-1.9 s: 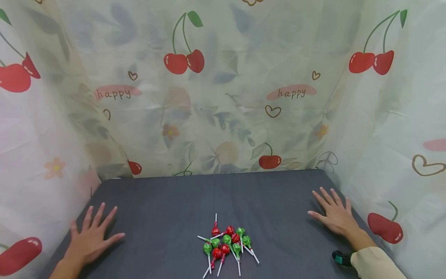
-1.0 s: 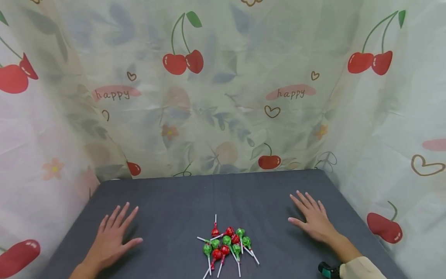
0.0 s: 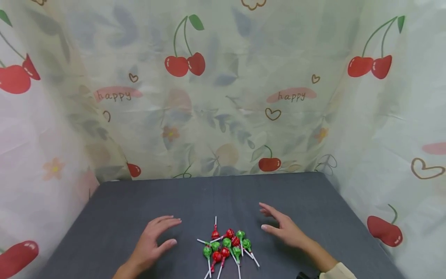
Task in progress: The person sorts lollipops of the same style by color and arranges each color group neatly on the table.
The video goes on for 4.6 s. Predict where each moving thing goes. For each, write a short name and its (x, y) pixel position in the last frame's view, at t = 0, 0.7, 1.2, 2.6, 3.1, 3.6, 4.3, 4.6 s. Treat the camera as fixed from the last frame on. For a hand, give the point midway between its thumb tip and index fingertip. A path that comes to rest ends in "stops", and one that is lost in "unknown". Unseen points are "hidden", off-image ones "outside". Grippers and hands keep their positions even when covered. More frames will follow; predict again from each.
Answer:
red lollipop with white stick: (215, 231) (215, 231) (215, 231) (215, 224) (214, 217) (208, 210) (187, 207) (177, 211)
left hand: (181, 227) (206, 231) (218, 230) (220, 230) (218, 214) (211, 207) (193, 197) (186, 197)
right hand: (259, 212) (240, 220) (229, 226) (227, 230) stops

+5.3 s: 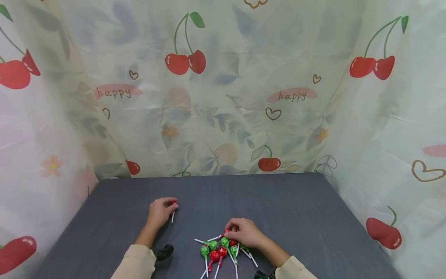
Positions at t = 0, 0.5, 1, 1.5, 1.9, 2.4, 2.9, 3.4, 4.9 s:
red lollipop with white stick: (224, 234) (224, 234) (224, 234) (224, 234) (224, 234) (223, 233) (223, 234) (223, 230) (207, 202)
right hand: (225, 230) (225, 230) (225, 230) (225, 230) (225, 230) (225, 230) (225, 230) (225, 226) (208, 197)

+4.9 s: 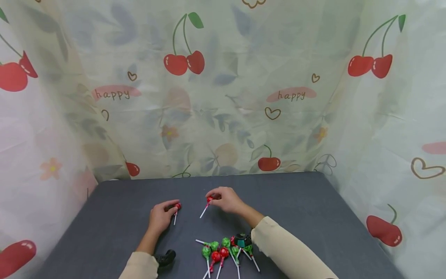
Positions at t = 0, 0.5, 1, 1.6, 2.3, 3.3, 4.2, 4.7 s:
red lollipop with white stick: (208, 203) (198, 208) (187, 210) stops
right hand: (209, 198) (199, 202) (188, 204) (187, 201) (187, 202) (186, 203) (186, 201) (190, 204)

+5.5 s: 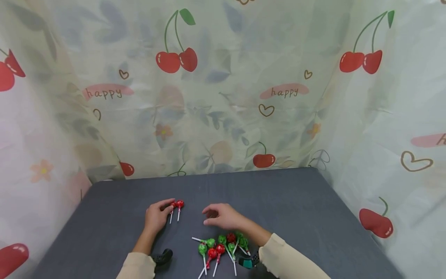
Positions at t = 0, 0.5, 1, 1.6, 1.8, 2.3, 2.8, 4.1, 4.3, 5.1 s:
red lollipop with white stick: (232, 239) (232, 239) (232, 239) (232, 239) (232, 240) (234, 229) (233, 213) (220, 199) (217, 198) (203, 205)
right hand: (204, 216) (221, 223) (227, 231) (230, 236) (231, 236) (231, 224) (230, 208) (219, 193) (217, 192) (204, 199)

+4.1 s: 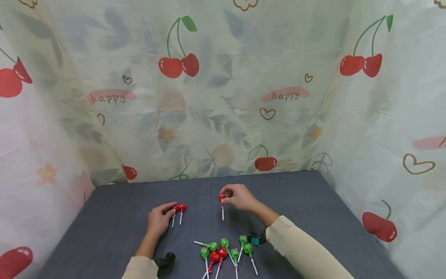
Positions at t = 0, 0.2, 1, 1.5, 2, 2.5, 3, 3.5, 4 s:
red lollipop with white stick: (222, 202) (219, 201) (205, 208) (196, 210) (191, 209) stops
right hand: (221, 196) (219, 195) (206, 202) (197, 203) (192, 203) stops

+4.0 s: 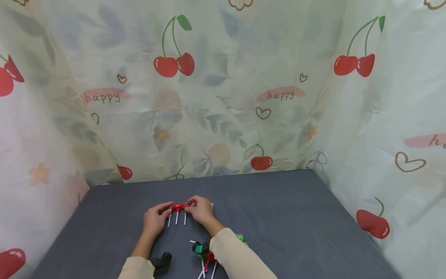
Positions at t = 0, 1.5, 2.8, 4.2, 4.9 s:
red lollipop with white stick: (218, 256) (218, 256) (217, 255) (217, 246) (217, 217)
right hand: (188, 202) (207, 215) (215, 249) (217, 240) (216, 211)

